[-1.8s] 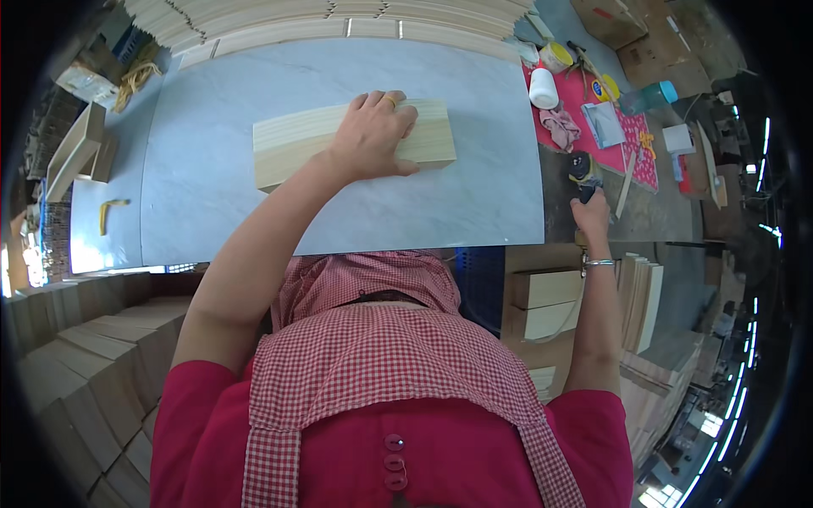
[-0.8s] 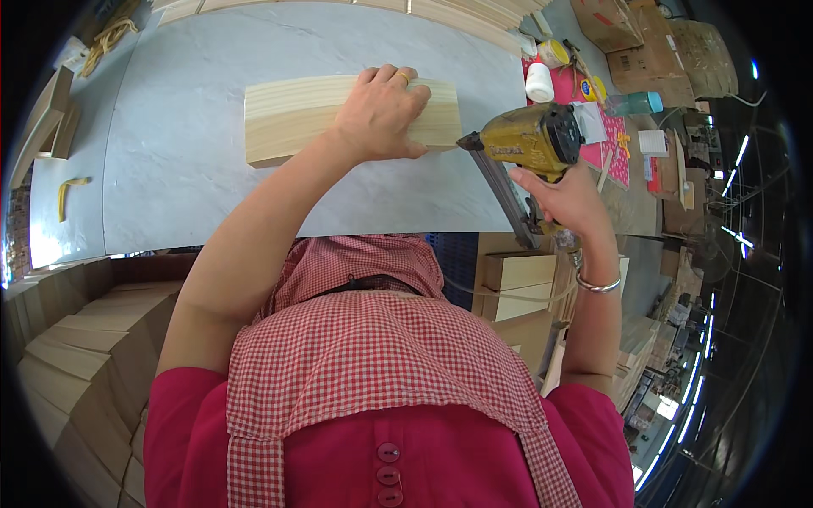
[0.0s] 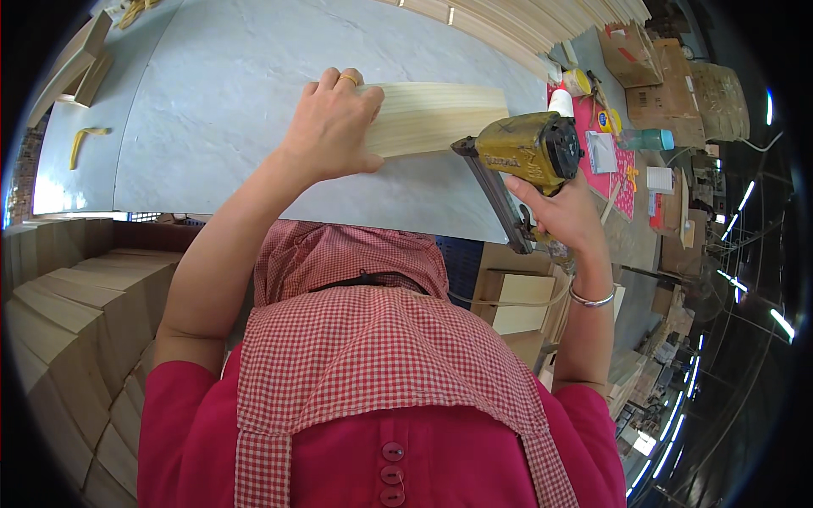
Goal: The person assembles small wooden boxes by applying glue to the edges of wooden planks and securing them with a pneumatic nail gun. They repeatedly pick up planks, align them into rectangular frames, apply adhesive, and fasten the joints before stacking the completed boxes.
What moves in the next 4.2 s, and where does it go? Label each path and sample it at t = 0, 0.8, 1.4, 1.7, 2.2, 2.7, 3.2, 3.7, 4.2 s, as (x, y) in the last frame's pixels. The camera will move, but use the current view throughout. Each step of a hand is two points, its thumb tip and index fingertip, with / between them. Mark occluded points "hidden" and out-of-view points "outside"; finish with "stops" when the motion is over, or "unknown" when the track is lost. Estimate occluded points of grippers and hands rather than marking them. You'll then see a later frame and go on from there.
rectangular wooden box with bottom: (409, 122) (406, 120) (389, 115) (388, 114) (325, 92) (332, 98) stops
yellow pneumatic nail gun: (521, 161) (485, 174) (430, 163) (425, 158) (455, 165) (502, 190) (474, 194) (472, 200) (491, 168)
left hand: (367, 148)/(363, 112) (334, 167)/(326, 119) (339, 164)/(327, 117) (337, 166)/(327, 117) (325, 201)/(271, 147) (239, 67)/(226, 59) (234, 58)/(226, 52) stops
right hand: (507, 181)/(519, 164) (470, 197)/(480, 178) (414, 201)/(428, 169) (411, 199)/(424, 164) (443, 203)/(449, 169) (489, 218)/(494, 193) (462, 222)/(468, 199) (454, 224)/(458, 204) (479, 194)/(484, 170)

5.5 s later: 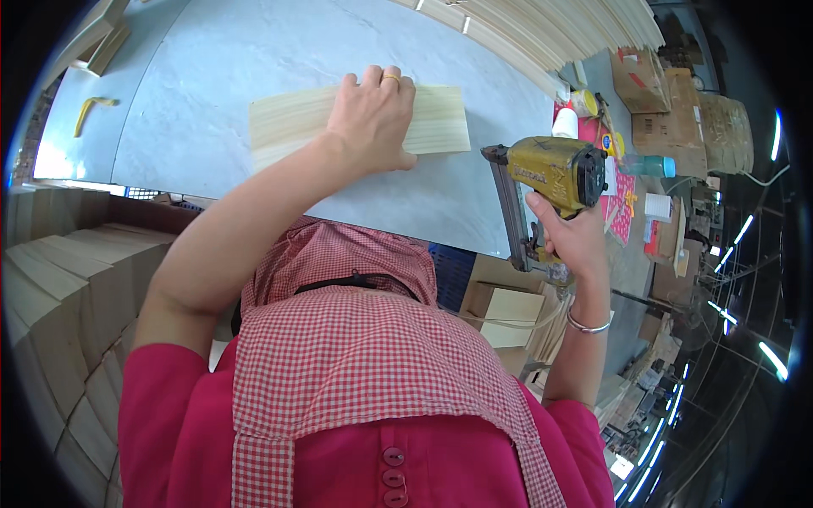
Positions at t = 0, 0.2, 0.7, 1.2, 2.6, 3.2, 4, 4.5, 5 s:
rectangular wooden box with bottom: (358, 124) (358, 127) (357, 130) (382, 130) (416, 127) (411, 119) (394, 135) (394, 116) (285, 129)
yellow pneumatic nail gun: (546, 182) (541, 178) (531, 178) (515, 174) (435, 204) (411, 161) (380, 128) (564, 163) (560, 208)
left hand: (399, 149)/(397, 86) (401, 151)/(399, 86) (401, 152)/(399, 87) (350, 168)/(354, 96) (346, 192)/(336, 118) (349, 196)/(308, 104) (349, 193)/(299, 102) (330, 181)/(274, 105) (160, 175)/(201, 176)
right hand: (529, 195)/(538, 190) (527, 192)/(535, 187) (512, 190)/(518, 202) (498, 198)/(506, 178) (418, 244)/(429, 218) (399, 201)/(408, 176) (384, 171)/(391, 140) (543, 185)/(556, 173) (550, 228)/(576, 219)

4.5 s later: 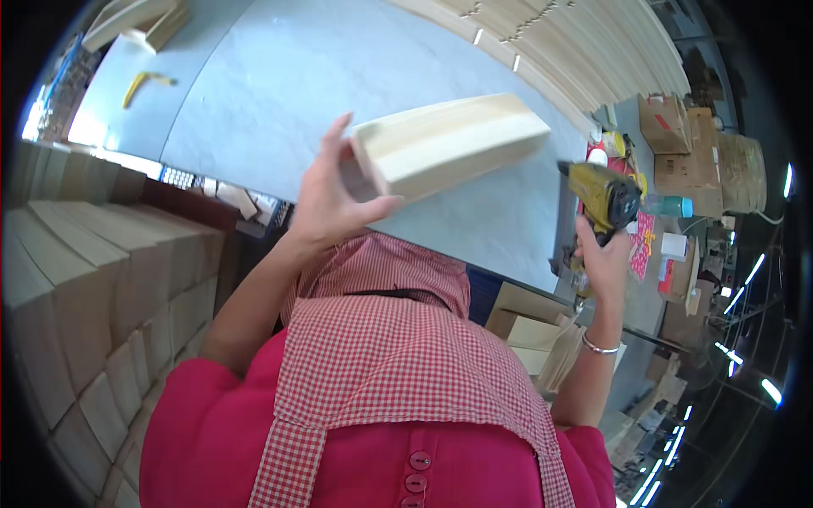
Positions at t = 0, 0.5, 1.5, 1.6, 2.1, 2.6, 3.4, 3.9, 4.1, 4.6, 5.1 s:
rectangular wooden box with bottom: (451, 145) (349, 141) (344, 128) (344, 128) (369, 136) (399, 148) (403, 92) (438, 132) (442, 155) (464, 29) (493, 32)
yellow pneumatic nail gun: (597, 203) (585, 245) (597, 249) stops
white glue bottle with red nozzle: (597, 156) (597, 156) (597, 156) (597, 156) (597, 156) (597, 156) (597, 156) (597, 156) (597, 156) (598, 168) (559, 187)
left hand: (394, 197)/(346, 116) (223, 162)/(259, 172) (207, 179)/(216, 145) (210, 183)/(244, 137) (298, 216)/(295, 185) (353, 209)/(333, 177) (420, 179)/(413, 141) (436, 185)/(498, 130) (449, 180)/(473, 117) (512, 54)/(464, 18) (545, 79)/(469, 16)
right hand: (578, 222)/(588, 212) (574, 264)/(599, 256) (514, 194)/(523, 184) (503, 191)/(512, 180) (485, 193)/(491, 179) (436, 181)/(447, 168) (471, 174)/(505, 121) (496, 190)/(508, 144) (511, 184)/(533, 137) (593, 167)/(610, 179) (568, 202)/(589, 187)

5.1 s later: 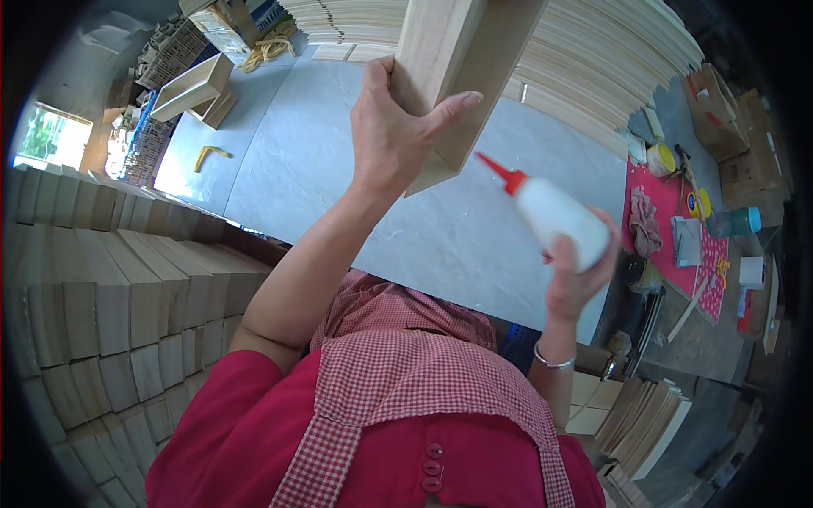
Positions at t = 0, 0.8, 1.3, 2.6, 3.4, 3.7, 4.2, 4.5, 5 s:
rectangular wooden box with bottom: (460, 70) (472, 80) (387, 69) (440, 106) (322, 148) (314, 153) (272, 145) (313, 149) (369, 174)
white glue bottle with red nozzle: (556, 218) (507, 193) (613, 209) (640, 183) stops
pink rag: (644, 222) (644, 222) (644, 222) (644, 222) (632, 214) (396, 219) (494, 142) (414, 230) (653, 235)
left hand: (478, 105)/(399, 71) (497, 114)/(414, 76) (374, 76)/(362, 84) (456, 162)/(392, 128) (282, 145)/(308, 143) (273, 142)/(297, 139) (224, 150)/(251, 139) (283, 145)/(309, 144) (346, 171)/(321, 160)
right hand: (556, 235)/(593, 212) (486, 198)/(529, 169) (617, 216)/(641, 219) (458, 233)/(459, 208) (622, 216)/(631, 219) (370, 251)/(367, 229) (467, 152)/(467, 127) (419, 243)/(414, 248) (623, 188)/(638, 179)

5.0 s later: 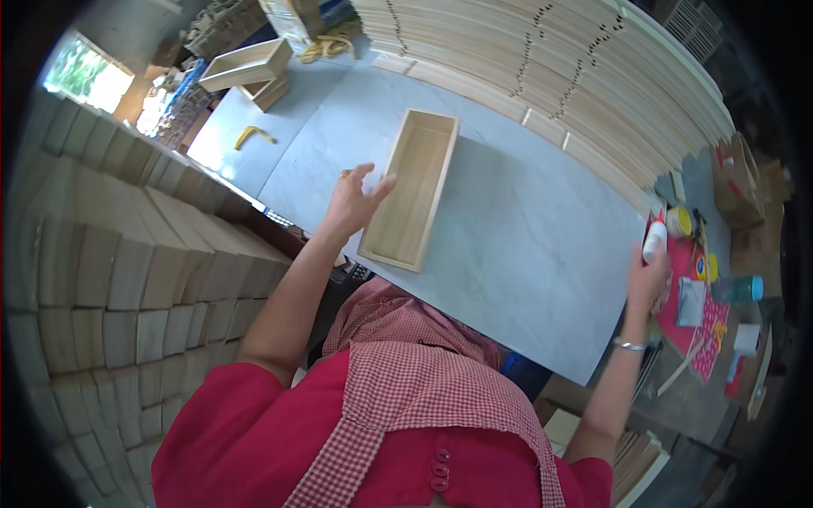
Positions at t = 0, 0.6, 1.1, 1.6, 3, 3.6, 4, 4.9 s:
rectangular wooden box with bottom: (410, 189) (402, 204) hidden hidden hidden hidden hidden hidden
grooved foldable wooden plank: (526, 117) (526, 117) (526, 117) (526, 117) (526, 117) (512, 145) (527, 192) (477, 209)
left hand: (391, 182)/(366, 166) (391, 276)/(386, 264) unknown
right hand: (641, 245)/(656, 238) (473, 230)/(477, 218) (473, 226)/(474, 213) (478, 215)/(481, 205) (501, 222)/(513, 201) (602, 227)/(605, 201) (613, 282)/(623, 276) (481, 247)/(491, 232)

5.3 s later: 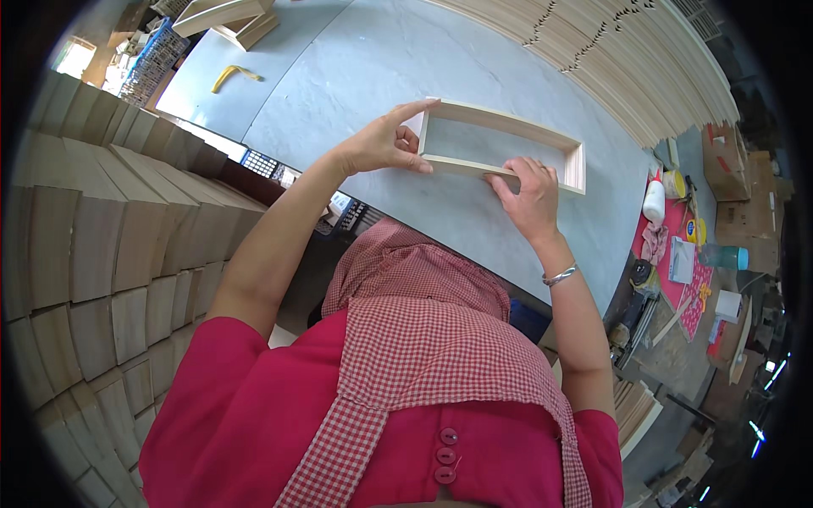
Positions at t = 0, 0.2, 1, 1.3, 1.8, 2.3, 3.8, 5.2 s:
yellow pneumatic nail gun: (643, 283) (643, 283) (643, 283) (643, 283) (660, 288) (566, 284) (551, 270) (650, 304)
grooved foldable wooden plank: (502, 146) (502, 147) (506, 147) (508, 149) (541, 118) (570, 132) (569, 120) (526, 120)
left hand: (429, 164)/(438, 106) (424, 170)/(445, 109) (415, 165)/(443, 111) (424, 170)/(439, 109) (475, 153)/(463, 87) (501, 174)/(496, 93) (506, 162)/(480, 90) (391, 119)/(452, 171)
right hand: (491, 180)/(508, 173) (492, 180)/(508, 174) (415, 155)/(446, 159) (590, 216)/(617, 209) (640, 296)/(652, 297) (519, 300)/(530, 281) (502, 291)/(513, 269) (630, 320)/(655, 312)

